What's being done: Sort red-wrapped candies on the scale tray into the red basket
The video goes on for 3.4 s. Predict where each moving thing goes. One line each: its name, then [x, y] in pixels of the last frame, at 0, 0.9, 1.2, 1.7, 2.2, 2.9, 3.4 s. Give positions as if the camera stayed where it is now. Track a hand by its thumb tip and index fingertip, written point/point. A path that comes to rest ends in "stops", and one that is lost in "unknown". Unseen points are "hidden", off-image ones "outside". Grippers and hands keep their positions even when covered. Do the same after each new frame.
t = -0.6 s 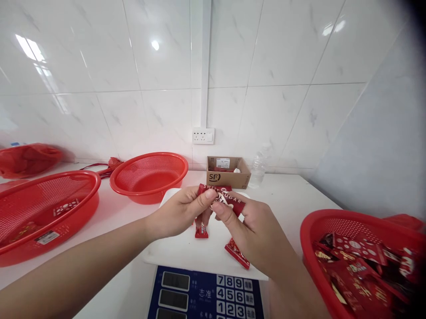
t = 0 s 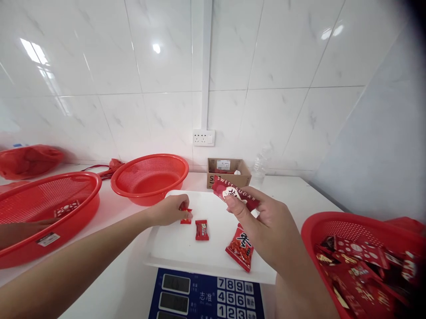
small red candy with yellow print: [186, 216] [148, 182] stops
small dark red candy: [202, 230] [205, 234] [191, 210] [161, 196] [142, 187] stops
red jujube snack packet: [241, 247] [241, 247] [241, 247] [241, 247] [245, 238] [192, 205] [164, 187]
left hand: [192, 213]/[186, 210] [205, 234]/[203, 232] [193, 211]/[189, 212] [188, 188]/[188, 181] [241, 259]/[250, 248] [201, 203]/[200, 204] [173, 177]/[168, 184]

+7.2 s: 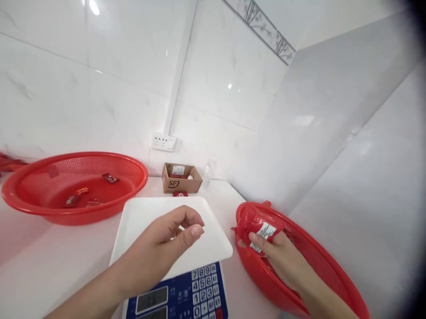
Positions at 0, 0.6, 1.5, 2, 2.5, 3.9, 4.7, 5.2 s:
large red packet with gold emblem: [256, 230] [193, 206] [205, 195] [204, 197] [198, 205] [196, 207] [206, 195] [203, 194]
left hand: [199, 221]/[198, 233] [189, 201]/[192, 204] [174, 188]/[179, 187] [188, 205]/[180, 176] [187, 198]/[185, 207] [192, 206]/[190, 208] [191, 208]/[185, 206] [186, 203]/[185, 194]
right hand: [245, 226]/[239, 224] [196, 204]/[175, 208] [202, 208]/[199, 194] [208, 196]/[194, 196] [197, 207]/[188, 211] [193, 210]/[195, 219] [214, 189]/[204, 189] [208, 190]/[203, 195]

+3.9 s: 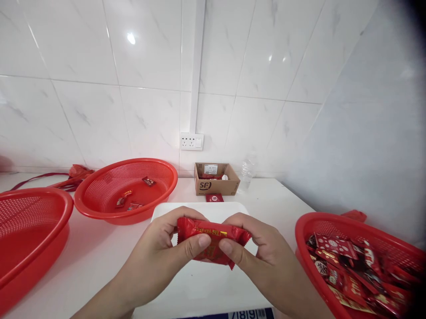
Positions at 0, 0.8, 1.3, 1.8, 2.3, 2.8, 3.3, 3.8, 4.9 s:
large red packet with gold emblem: [213, 241] [228, 226] [224, 220] [227, 233] [220, 227] [217, 231] [215, 253] [217, 248] [205, 230]
left hand: [212, 232]/[212, 232] [208, 238]/[201, 233] [205, 225]/[204, 211] [191, 240]/[217, 244] [193, 220]/[191, 200] [205, 224]/[202, 196] [228, 273]/[228, 232] [235, 278]/[229, 234] [228, 250]/[221, 198]
right hand: [217, 235]/[222, 247] [248, 205]/[233, 203] [239, 206]/[232, 212] [255, 240]/[240, 202] [240, 229]/[237, 198] [232, 232]/[234, 190] [250, 216]/[261, 178] [262, 230]/[274, 183] outside/[380, 307]

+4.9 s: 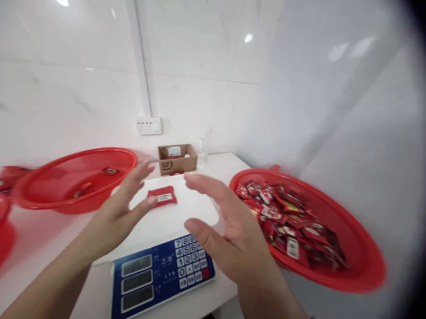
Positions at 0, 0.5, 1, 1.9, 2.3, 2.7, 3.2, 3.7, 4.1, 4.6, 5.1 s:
long red candy with cream label: hidden hidden hidden [130, 182] [83, 162] [61, 159] [75, 162] [129, 177] [155, 206] [154, 213] [149, 225]
maroon packet with white calligraphy: hidden hidden hidden [125, 213] [96, 193] [79, 193] [87, 197] [114, 209] [135, 219] [123, 228] [119, 243]
maroon packet with cream emblem: hidden hidden hidden [146, 216] [170, 214] [165, 220] [165, 220] [165, 220] hidden hidden hidden
small white and red sachet: hidden hidden hidden [121, 186] [155, 185] [177, 188] [169, 194] [148, 193] [118, 193] stops
right hand: [191, 220]/[189, 179] [269, 235]/[258, 211] [275, 196]/[276, 191] [136, 186]/[143, 177] [161, 186]/[170, 173] [185, 191]/[188, 177] [167, 223]/[168, 207] [150, 203]/[158, 188] [155, 197]/[159, 206] [154, 206]/[161, 216] [121, 226]/[157, 245]

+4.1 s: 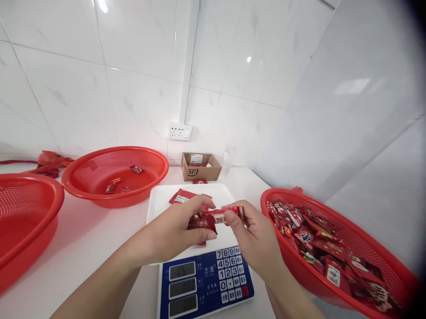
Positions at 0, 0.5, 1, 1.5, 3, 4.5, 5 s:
long red candy with cream label: [222, 215] [232, 223] [239, 236] [239, 244] [248, 251] [216, 219] [215, 228]
maroon packet with white calligraphy: [202, 225] [199, 234] [204, 249] [202, 253] [204, 256] [194, 239] [198, 254]
left hand: [214, 232]/[216, 216] [221, 225]/[217, 235] [226, 235]/[218, 247] [231, 247]/[217, 257] [228, 247]/[213, 253] [218, 207]/[212, 214] [234, 233]/[218, 249]
right hand: [225, 207]/[222, 216] [236, 216]/[236, 227] [233, 234]/[246, 256] [235, 249]/[247, 261] [221, 237]/[239, 263] [215, 228]/[223, 245] [215, 240]/[227, 260]

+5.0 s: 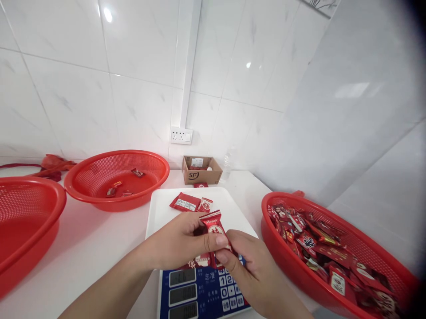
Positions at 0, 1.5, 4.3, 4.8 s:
long red candy with cream label: [216, 233] [223, 222] stops
left hand: [234, 238]/[219, 254] [200, 192]/[195, 200] unknown
right hand: [216, 245]/[228, 266] [191, 292]/[182, 279] unknown

